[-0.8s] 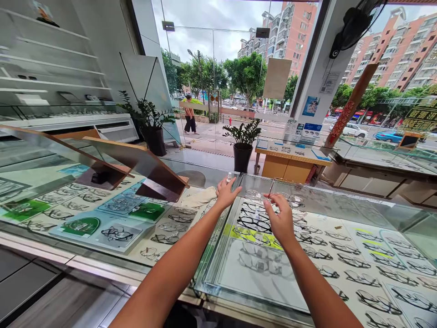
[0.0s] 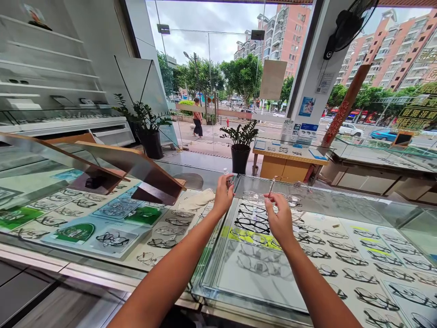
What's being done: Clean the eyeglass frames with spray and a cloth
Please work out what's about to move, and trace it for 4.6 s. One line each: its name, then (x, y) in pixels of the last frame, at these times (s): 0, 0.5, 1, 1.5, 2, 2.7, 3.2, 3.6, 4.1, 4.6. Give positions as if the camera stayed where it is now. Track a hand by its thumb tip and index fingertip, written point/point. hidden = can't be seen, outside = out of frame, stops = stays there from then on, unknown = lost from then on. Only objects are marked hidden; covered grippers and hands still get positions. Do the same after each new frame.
clear pink eyeglass frames: (265, 194) (266, 196) (260, 198) (259, 198) (274, 188) stops
small spray bottle: (230, 183) (248, 191) (250, 196) (250, 197) (257, 203) (227, 184) (227, 187) stops
beige cleaning cloth: (196, 200) (196, 200) (196, 200) (196, 200) (196, 200) (196, 200) (196, 200) (190, 201) (209, 182) (248, 215)
left hand: (232, 186)/(233, 176) (248, 191)/(251, 194) (253, 191)/(253, 201) (253, 191)/(252, 203) (263, 204)/(255, 212) (229, 190)/(227, 187) (229, 193)/(228, 188) (211, 203)/(210, 194) (203, 165)/(204, 171) (249, 194)/(249, 192)
right hand: (268, 199)/(264, 199) (270, 197)/(264, 198) (263, 201)/(256, 206) (262, 202)/(255, 208) (269, 196)/(262, 198) (271, 196)/(264, 197) (270, 197)/(263, 198) (271, 197)/(265, 198) (272, 196)/(265, 197) (280, 198)/(273, 199)

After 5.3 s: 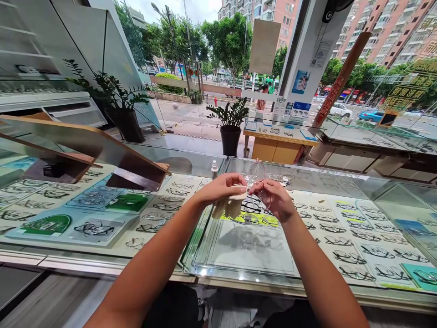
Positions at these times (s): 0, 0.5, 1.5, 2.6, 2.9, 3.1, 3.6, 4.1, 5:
clear pink eyeglass frames: (254, 189) (253, 188) (259, 182) (261, 183) (265, 178) (263, 178) (268, 176) (272, 175) (246, 182)
beige cleaning cloth: (230, 202) (229, 203) (236, 197) (238, 197) (236, 199) (238, 200) (241, 200) (237, 194) (236, 176)
left hand: (248, 191)/(247, 189) (247, 191)/(245, 192) (246, 177)/(243, 180) (245, 179)/(246, 192) (246, 184)/(250, 195) (248, 187)/(250, 199) (246, 194)/(245, 198) (241, 178)/(243, 182) (245, 177)/(245, 170)
right hand: (264, 184)/(256, 189) (263, 184)/(256, 190) (267, 181)/(259, 186) (268, 182)/(262, 186) (272, 175)/(267, 180) (270, 177)/(264, 181) (274, 176)/(269, 180) (279, 174)/(274, 178) (251, 188)/(247, 193)

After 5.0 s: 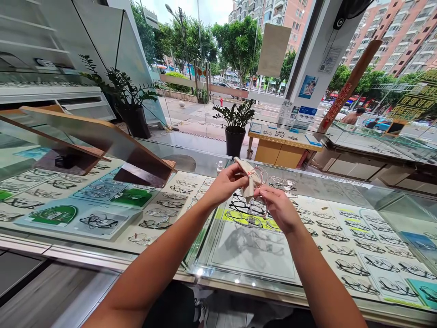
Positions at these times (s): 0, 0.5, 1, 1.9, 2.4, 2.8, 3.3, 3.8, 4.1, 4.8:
clear pink eyeglass frames: (254, 184) (252, 187) (256, 185) (255, 184) (255, 183) (254, 184) (254, 184) (253, 184) (263, 185) (258, 182)
beige cleaning cloth: (248, 178) (247, 185) (248, 189) (248, 189) (249, 187) (248, 190) (250, 190) (250, 190) (247, 198) (244, 206)
left hand: (254, 179)/(253, 172) (255, 180)/(248, 167) (256, 179)/(259, 182) (258, 184)/(259, 179) (256, 179)/(259, 177) (258, 184)/(257, 182) (254, 176)/(256, 179) (249, 170)/(254, 177) (249, 176)/(255, 189) (253, 192)/(251, 199)
right hand: (259, 190)/(254, 195) (257, 195)/(252, 201) (257, 194)/(251, 200) (258, 191)/(252, 194) (257, 191)/(251, 193) (254, 193)/(250, 198) (256, 191)/(252, 195) (258, 191)/(253, 196) (272, 197)/(266, 203) (266, 186)/(265, 189)

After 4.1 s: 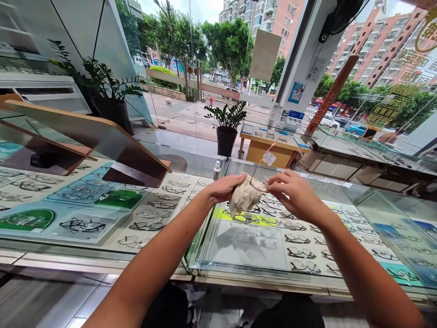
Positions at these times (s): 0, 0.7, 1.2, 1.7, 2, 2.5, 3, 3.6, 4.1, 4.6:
beige cleaning cloth: (246, 195) (244, 202) (246, 201) (251, 201) (253, 202) (253, 203) (255, 201) (254, 200) (244, 189) (246, 189)
left hand: (248, 175)/(253, 187) (253, 188)/(250, 196) (256, 189)/(254, 194) (259, 187)/(258, 194) (260, 187)/(259, 195) (265, 193)/(260, 195) (262, 186)/(259, 191) (261, 183)/(255, 193) (239, 166)/(248, 171) (240, 164)/(255, 167)
right hand: (270, 193)/(264, 198) (264, 183)/(263, 186) (260, 181)/(258, 183) (264, 182)/(263, 185) (263, 182)/(262, 186) (260, 184)/(259, 188) (262, 182)/(260, 185) (265, 180)/(263, 184) (263, 183)/(260, 186) (257, 187)/(255, 190)

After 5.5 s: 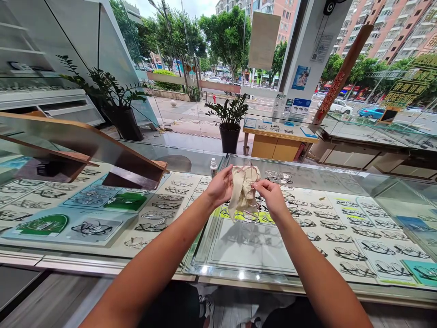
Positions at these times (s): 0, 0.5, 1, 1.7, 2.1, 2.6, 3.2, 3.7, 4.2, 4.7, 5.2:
clear pink eyeglass frames: (251, 184) (250, 183) (247, 184) (245, 187) (245, 186) (245, 186) (246, 185) (252, 189) (250, 196) (246, 196) (254, 188)
beige cleaning cloth: (244, 190) (243, 190) (242, 193) (238, 194) (240, 193) (241, 193) (234, 196) (222, 206) (199, 232) (189, 246) (196, 233)
left hand: (234, 166)/(248, 167) (244, 174)/(249, 174) (248, 177)/(249, 179) (250, 183)/(248, 184) (249, 174)/(244, 185) (249, 174)/(245, 185) (248, 173)/(240, 185) (240, 173)/(245, 190) (238, 183)/(247, 203) (240, 194)/(247, 207) (248, 196)/(249, 198)
right hand: (253, 183)/(254, 189) (254, 184)/(254, 190) (249, 187)/(251, 193) (249, 190)/(252, 195) (249, 189)/(251, 194) (250, 189)/(252, 194) (250, 188)/(251, 194) (263, 192)/(265, 198) (264, 207)/(264, 214) (251, 209)/(257, 215) (260, 192)/(266, 200)

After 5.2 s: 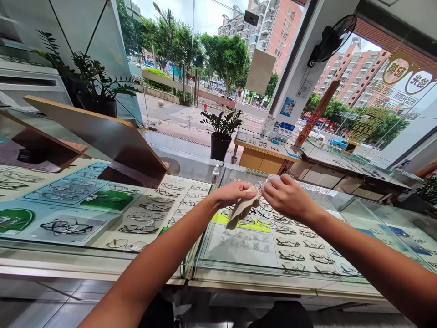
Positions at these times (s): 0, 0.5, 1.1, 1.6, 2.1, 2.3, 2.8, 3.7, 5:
clear pink eyeglass frames: (261, 190) (262, 176) (261, 179) (268, 178) (267, 177) (267, 177) (265, 198) (274, 157) (291, 147)
beige cleaning cloth: (243, 207) (249, 195) (261, 188) (246, 163) (212, 168) (204, 183) stops
left hand: (258, 195)/(254, 199) (260, 188)/(257, 188) (255, 179)/(252, 189) (221, 157)/(222, 165) (205, 166)/(201, 170) (214, 166)/(208, 160) (261, 200)/(260, 180) (268, 163)/(260, 145) (281, 153)/(265, 130)
right hand: (267, 192)/(269, 199) (262, 179)/(260, 181) (262, 181)/(259, 184) (272, 177)/(266, 180) (271, 179)/(266, 183) (274, 180)/(270, 186) (270, 192)/(268, 198) (281, 169)/(287, 156) (298, 162)/(317, 152)

